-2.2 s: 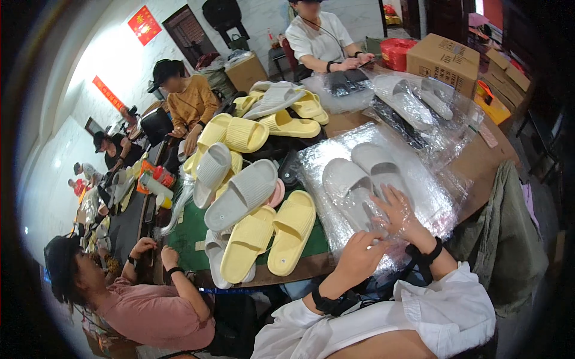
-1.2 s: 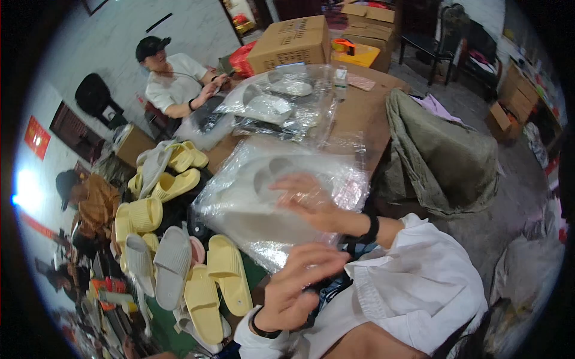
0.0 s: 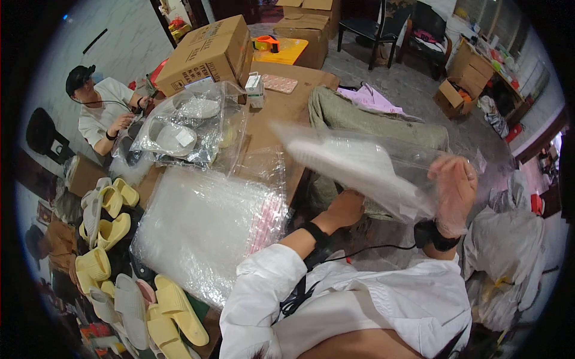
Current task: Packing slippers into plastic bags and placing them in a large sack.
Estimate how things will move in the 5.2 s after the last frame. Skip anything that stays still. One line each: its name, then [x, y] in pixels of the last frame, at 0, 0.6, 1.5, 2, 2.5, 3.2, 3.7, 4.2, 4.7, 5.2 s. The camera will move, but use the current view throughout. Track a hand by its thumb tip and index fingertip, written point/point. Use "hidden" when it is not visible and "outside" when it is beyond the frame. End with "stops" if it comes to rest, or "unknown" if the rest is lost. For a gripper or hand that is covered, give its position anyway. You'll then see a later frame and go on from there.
grey slipper pair in clear bag: [359, 171] [394, 169] [344, 202] hidden hidden hidden hidden hidden hidden hidden
large green woven sack: [373, 144] [374, 151] [368, 162] [361, 166] [358, 145] [358, 149] [328, 194] [334, 183] [346, 168] [335, 173]
bagged grey and black slipper pairs: [184, 127] [184, 127] [184, 127] [184, 127] [184, 127] [159, 118] [330, 125] [358, 156] [377, 191] [367, 179]
left hand: [363, 205]/[365, 192] [330, 202]/[328, 189] [302, 207]/[300, 208] [299, 215]/[302, 214] [299, 217]/[302, 207] [303, 221]/[305, 212] [301, 222]/[306, 218] [294, 234]/[299, 231] [297, 232]/[301, 230] [304, 247]/[305, 246]
right hand: [458, 163]/[444, 170] [432, 157]/[424, 163] [339, 175]/[346, 164] [335, 220]/[345, 211] [191, 168]/[172, 129] [195, 137]/[194, 122] [391, 130]/[385, 116] [396, 122]/[397, 110] [400, 146]/[401, 138] [393, 113]/[394, 116]

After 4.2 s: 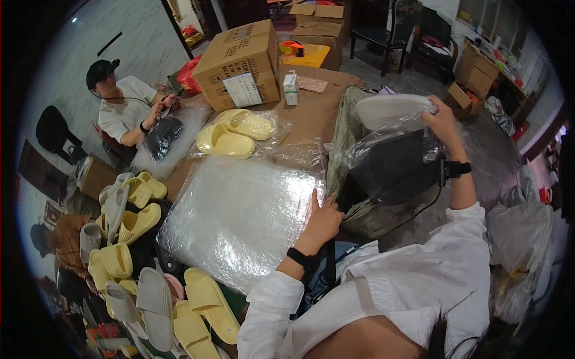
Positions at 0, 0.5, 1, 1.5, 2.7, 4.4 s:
large green woven sack: [373, 171] [385, 156] [376, 161] [385, 157] [406, 127] [383, 156]
bagged grey and black slipper pairs: [394, 145] [408, 180] [399, 168] [400, 179] hidden hidden
yellow slipper pair in clear bag: [234, 133] [234, 133] [234, 133] [234, 133] [234, 133] [294, 127]
left hand: [334, 222]/[338, 219] [338, 219]/[341, 218] [345, 234]/[344, 234] [339, 222]/[337, 222] [336, 209]/[334, 208] [343, 202]/[343, 199]
right hand: [424, 115]/[424, 105] [426, 138]/[426, 132] [420, 108]/[420, 112] [431, 160]/[415, 143] [342, 92]/[345, 90] [337, 100]/[330, 88]

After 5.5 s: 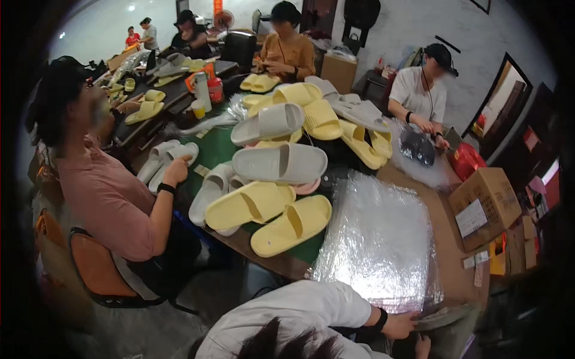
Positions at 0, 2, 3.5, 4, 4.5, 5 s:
large green woven sack: [445, 328] [436, 337] stops
right hand: [416, 339]/[425, 339] [357, 261]/[357, 249] [396, 150]/[393, 151] [325, 224]/[312, 182] [261, 266]/[236, 251] [348, 282]/[351, 260]

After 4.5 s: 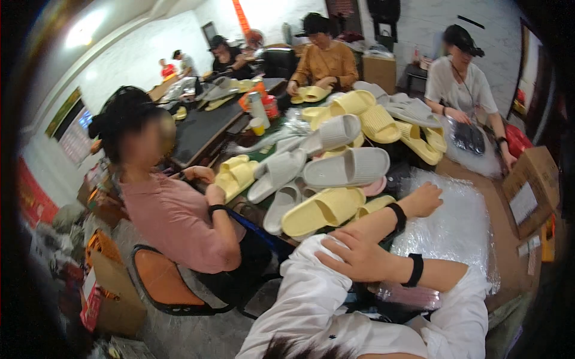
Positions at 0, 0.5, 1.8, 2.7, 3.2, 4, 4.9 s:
pair of grey slippers: [340, 153] [340, 153] [340, 149] [405, 86] [303, 152] [287, 136] [396, 109]
left hand: [435, 207]/[436, 205] [341, 166]/[330, 146] [352, 145]/[322, 139] [410, 90]/[392, 77] [316, 139]/[310, 129] [275, 137]/[274, 140] [398, 119]/[388, 101]
right hand: [341, 266]/[319, 254] [416, 279]/[419, 257] [397, 273]/[412, 253] [392, 273]/[406, 255] stops

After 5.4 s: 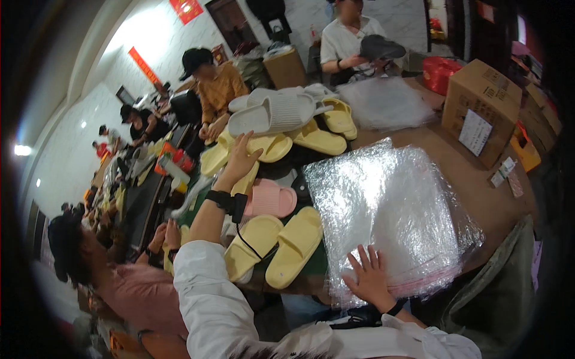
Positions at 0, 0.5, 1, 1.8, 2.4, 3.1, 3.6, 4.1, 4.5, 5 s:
pair of yellow slippers: [273, 247] [273, 247] [276, 247] [250, 254] [235, 114] [282, 114] [308, 85] [386, 165] [374, 225] [374, 225]
pair of grey slippers: [229, 237] [229, 237] [229, 237] [258, 280] [236, 180] [257, 109] [267, 155] stops
left hand: [260, 151]/[250, 131] [243, 260]/[226, 232] [245, 241]/[232, 224] [221, 263]/[221, 251] [172, 98]/[184, 91] [240, 107]/[239, 102] [260, 83]/[255, 70] [341, 149]/[356, 149] [352, 211]/[328, 192] outside

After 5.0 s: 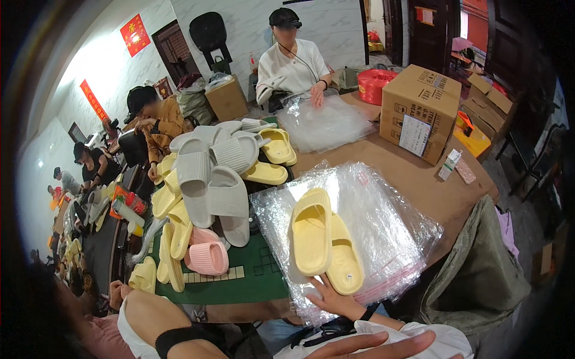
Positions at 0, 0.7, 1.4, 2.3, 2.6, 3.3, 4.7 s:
pair of grey slippers: [213, 193] [213, 193] [208, 196] [202, 141] [176, 132] [215, 134] [205, 140]
left hand: outside [229, 211]/[200, 205] [221, 206]/[207, 187] [166, 138]/[171, 130] [158, 108]/[156, 100] [202, 140]/[186, 125] [341, 301]/[348, 284]
right hand: [309, 297]/[309, 276] [311, 296]/[310, 276] [302, 302]/[300, 279] [315, 295]/[315, 274] [312, 295]/[312, 274] [312, 296]/[312, 275] [323, 254]/[320, 233]

